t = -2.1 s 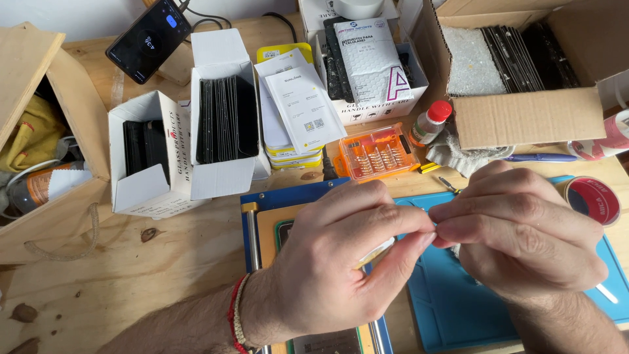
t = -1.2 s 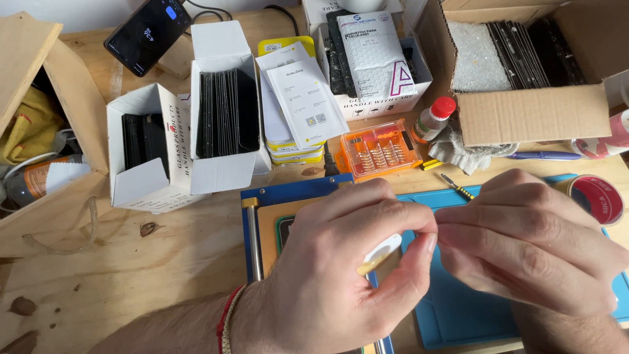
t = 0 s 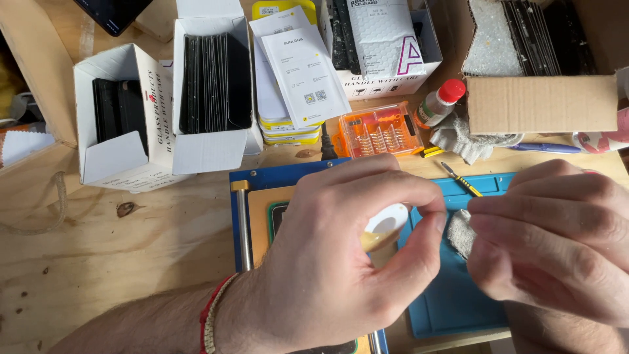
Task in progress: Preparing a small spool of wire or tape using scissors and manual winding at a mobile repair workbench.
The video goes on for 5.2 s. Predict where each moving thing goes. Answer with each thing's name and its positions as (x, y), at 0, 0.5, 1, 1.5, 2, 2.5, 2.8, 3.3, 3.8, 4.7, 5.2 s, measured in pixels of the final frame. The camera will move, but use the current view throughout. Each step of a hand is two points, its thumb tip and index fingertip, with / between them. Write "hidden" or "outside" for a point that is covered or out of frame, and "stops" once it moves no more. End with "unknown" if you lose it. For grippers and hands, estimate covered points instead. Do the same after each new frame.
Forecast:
small white spool of gold wire: (384, 226) (390, 228) (399, 235) (363, 217) (361, 201) (363, 205) (364, 207) (366, 212) (372, 225) hidden hidden
small silver metal wire handle: hidden (456, 220) (428, 205) (415, 198) (445, 180) (479, 200) (477, 192) (446, 188) (431, 208) (431, 202) (440, 210)
left hand: (438, 214)/(437, 222) (449, 223)/(451, 229) (457, 225)/(454, 229) (407, 195)/(402, 210) (400, 188)/(399, 195) (402, 199)/(422, 203) (418, 208)/(417, 204) (403, 194)/(401, 196) (412, 204)/(411, 209) (428, 202)/(426, 220) (448, 220)/(449, 194)
right hand: (479, 238)/(481, 220) (451, 233)/(464, 215) (460, 240)/(476, 218) (413, 206)/(410, 195) (440, 184)/(433, 185) (420, 215)/(416, 212) (422, 203)/(420, 204) (466, 177)/(421, 179) (444, 213)/(435, 204) (442, 199)/(428, 198) (449, 195)/(437, 180)

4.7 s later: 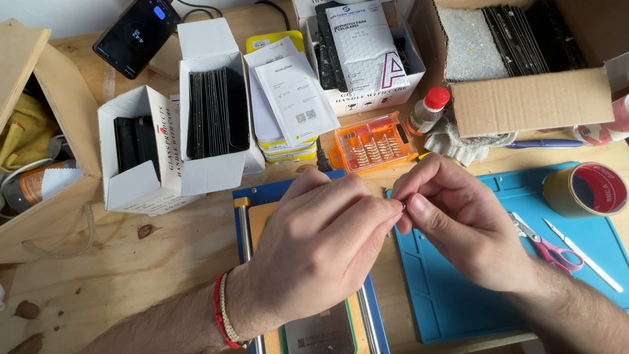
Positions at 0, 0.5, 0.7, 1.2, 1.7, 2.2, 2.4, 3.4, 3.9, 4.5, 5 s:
small silver metal wire handle: (405, 206) (414, 214) (421, 213) (403, 209) (389, 204) (383, 209) hidden hidden hidden (451, 222) hidden
left hand: (389, 206)/(390, 223) (413, 222)/(411, 198) (421, 222)/(412, 214) (411, 210)/(392, 217) (392, 205)/(362, 217) (387, 209)/(364, 215) (381, 206)/(369, 221) (374, 215)/(381, 255) (375, 199)/(383, 248) (386, 206)/(389, 253) (401, 206)/(397, 256)
right hand: (414, 203)/(403, 203) (420, 199)/(410, 186) (454, 182)/(400, 182) (446, 154)/(397, 155) (400, 198)/(389, 192) (406, 178)/(405, 162) (413, 210)/(417, 200) (428, 192)/(424, 211) (434, 199)/(433, 203) (440, 206)/(441, 202) (442, 215)/(449, 203)

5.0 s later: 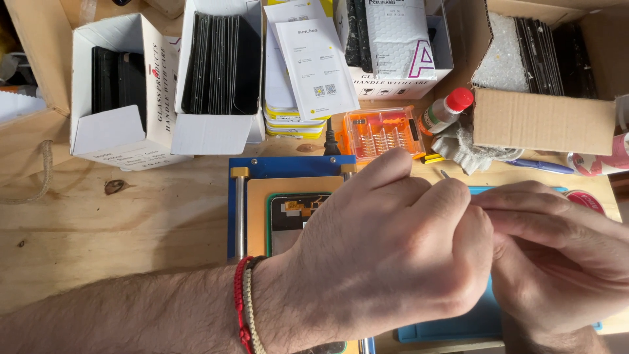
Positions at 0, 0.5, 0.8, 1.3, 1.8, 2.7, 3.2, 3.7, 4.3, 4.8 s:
small silver metal wire handle: hidden hidden hidden (510, 238) hidden hidden (531, 253) (536, 264) (525, 240) (524, 250)
left hand: (446, 206)/(431, 260) (461, 212)/(443, 262) (465, 213)/(445, 265) (469, 212)/(448, 263) (469, 214)/(447, 268) (469, 216)/(458, 266) (508, 234)/(467, 278) (497, 230)/(472, 280) (467, 209)/(463, 254) (470, 212)/(458, 271)
right hand: (473, 222)/(480, 210) (479, 239)/(497, 225) (495, 242)/(492, 212) (491, 250)/(494, 219) (500, 242)/(492, 237) (519, 258)/(511, 232) (520, 262)/(521, 239) (525, 268)/(529, 244) (533, 233)/(526, 229) (519, 251)/(534, 236)

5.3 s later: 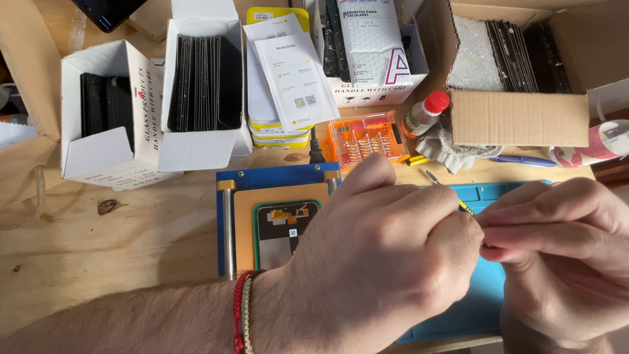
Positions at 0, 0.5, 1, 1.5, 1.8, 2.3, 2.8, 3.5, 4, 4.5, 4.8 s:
small silver metal wire handle: (489, 242) (486, 242) (485, 241) (495, 246) (498, 250) (488, 237) (499, 236) (524, 246) (536, 256) (528, 260) (534, 249)
left hand: (432, 208)/(427, 266) (436, 209)/(426, 263) (424, 214)/(430, 253) (425, 233)/(430, 259) (425, 236)/(434, 261) (445, 226)/(436, 248) (428, 226)/(431, 258) (435, 222)/(452, 252) (457, 211)/(457, 262) (436, 228)/(457, 261) (434, 252)/(451, 268)
right hand: (493, 237)/(492, 232) (491, 240)/(491, 227) (484, 236)/(497, 233) (504, 241)/(514, 240) (506, 245)/(514, 245) (498, 232)/(509, 237) (500, 230)/(510, 236) (528, 246)/(520, 242) (537, 243)/(513, 234) (570, 259)/(521, 242) (580, 239)/(517, 227)

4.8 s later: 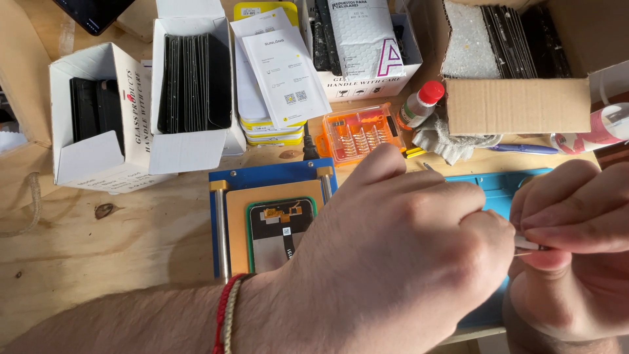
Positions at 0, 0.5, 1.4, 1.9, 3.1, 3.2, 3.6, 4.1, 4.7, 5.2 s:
small white spool of gold wire: hidden (430, 216) (397, 237) (282, 252) (150, 240) (151, 241) (141, 235) (116, 256) (88, 266) (126, 237)
small silver metal wire handle: (528, 245) (491, 216) (451, 226) hidden hidden hidden hidden hidden hidden hidden
left hand: (426, 250)/(442, 267) (504, 241)/(466, 254) (422, 265)/(412, 222) (293, 251)/(285, 233) (145, 252)/(148, 226) (147, 253)/(147, 229) (148, 245)/(141, 205) (115, 254)/(142, 239) (88, 281)/(133, 254) (145, 243)/(143, 229)
right hand: (575, 235)/(513, 222) (581, 193)/(502, 199) (474, 219)/(466, 218) (413, 256)/(408, 257) (407, 190)/(404, 191) (412, 189)/(408, 191) (437, 174)/(434, 176) (397, 170)/(397, 173) (389, 167)/(387, 168) (446, 166)/(435, 171)

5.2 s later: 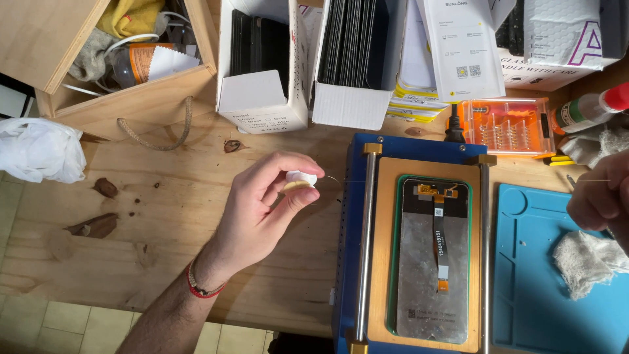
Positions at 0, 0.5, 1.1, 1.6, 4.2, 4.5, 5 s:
small white spool of gold wire: (300, 181) (295, 170) (354, 125) hidden hidden hidden hidden
small silver metal wire handle: hidden hidden (517, 218) (541, 200) hidden outside hidden
left hand: (316, 190)/(315, 177) (304, 178)/(304, 162) (368, 145)/(357, 110) unknown
right hand: (626, 185)/(604, 187) (619, 171)/(597, 174) (530, 220)/(519, 214) (543, 209)/(532, 202) unknown

